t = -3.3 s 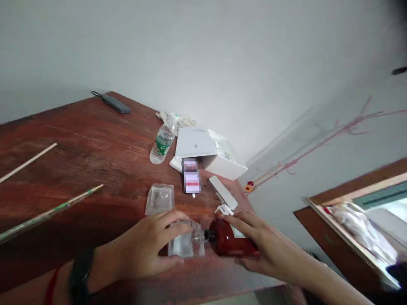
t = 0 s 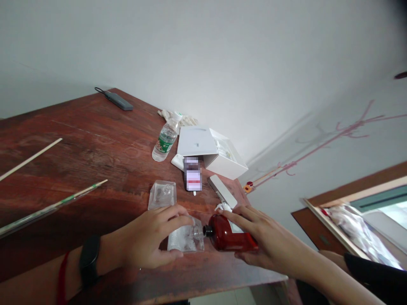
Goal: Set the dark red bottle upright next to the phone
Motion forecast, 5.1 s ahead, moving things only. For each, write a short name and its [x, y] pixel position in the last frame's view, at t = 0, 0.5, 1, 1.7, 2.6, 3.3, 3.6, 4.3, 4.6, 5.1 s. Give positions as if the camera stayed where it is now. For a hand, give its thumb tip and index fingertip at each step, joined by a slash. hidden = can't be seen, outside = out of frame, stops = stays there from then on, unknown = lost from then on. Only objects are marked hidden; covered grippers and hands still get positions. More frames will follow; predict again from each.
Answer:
left hand: [178, 254]/[197, 227] [176, 256]/[197, 228] [177, 255]/[196, 226] [176, 258]/[196, 227] [177, 256]/[197, 212] [176, 255]/[197, 214] [177, 256]/[197, 215] stops

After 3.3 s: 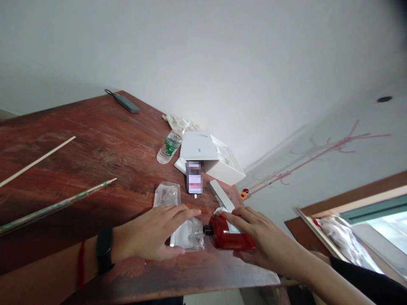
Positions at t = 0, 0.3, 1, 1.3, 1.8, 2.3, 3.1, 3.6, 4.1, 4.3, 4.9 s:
right hand: [241, 250]/[218, 215] [239, 249]/[217, 215] [238, 250]/[217, 214] [240, 248]/[217, 214] [239, 248]/[217, 214] [240, 247]/[216, 213] [240, 244]/[214, 213] [241, 243]/[213, 212] [239, 242]/[211, 211] [239, 241]/[211, 212] [238, 239]/[208, 210]

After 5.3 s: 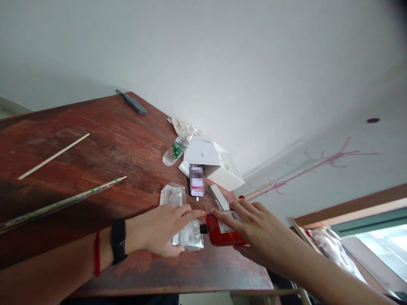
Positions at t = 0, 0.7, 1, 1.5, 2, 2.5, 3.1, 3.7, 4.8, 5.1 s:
dark red bottle: [226, 229] [226, 233] [222, 237] [217, 229] [209, 200] [206, 201] [201, 200] [199, 200] [199, 204] [201, 205]
left hand: [181, 251]/[204, 215] [181, 251]/[204, 215] [180, 249]/[203, 214] [171, 245]/[202, 211] [161, 250]/[189, 215] [162, 259]/[186, 213] [176, 191]/[170, 195] [172, 179]/[166, 187] [144, 153]/[160, 165] [143, 156]/[161, 164]
right hand: [234, 238]/[210, 211] [235, 248]/[214, 214] [234, 258]/[214, 217] [221, 251]/[216, 217] [198, 212]/[211, 184] [196, 214]/[208, 187] [192, 216]/[205, 186] [191, 219]/[202, 186] [194, 218]/[199, 191] [194, 218]/[196, 197]

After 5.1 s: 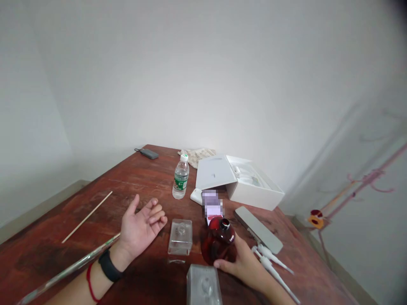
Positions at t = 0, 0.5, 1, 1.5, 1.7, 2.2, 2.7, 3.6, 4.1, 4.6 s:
left hand: [142, 200]/[151, 204] [139, 199]/[150, 201] [146, 199]/[150, 201] [149, 199]/[150, 201] [149, 199]/[150, 200] [136, 194]/[156, 193] [137, 194]/[176, 195] [143, 209]/[176, 209] [121, 194]/[167, 191] [139, 188]/[156, 204]
right hand: [212, 262]/[213, 231] [212, 262]/[214, 232] [212, 261]/[214, 232] [213, 262]/[214, 231] [213, 262]/[214, 232] [212, 262]/[214, 234] [212, 261]/[215, 234] [213, 261]/[216, 238] stops

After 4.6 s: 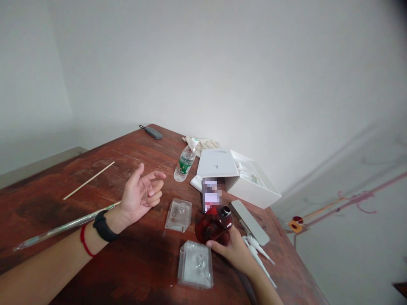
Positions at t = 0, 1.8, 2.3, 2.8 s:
dark red bottle: [214, 226] [208, 225] [207, 220] [207, 220]
right hand: [206, 242]/[211, 225] [202, 249]/[211, 208] [203, 250]/[209, 208] [206, 247]/[214, 205]

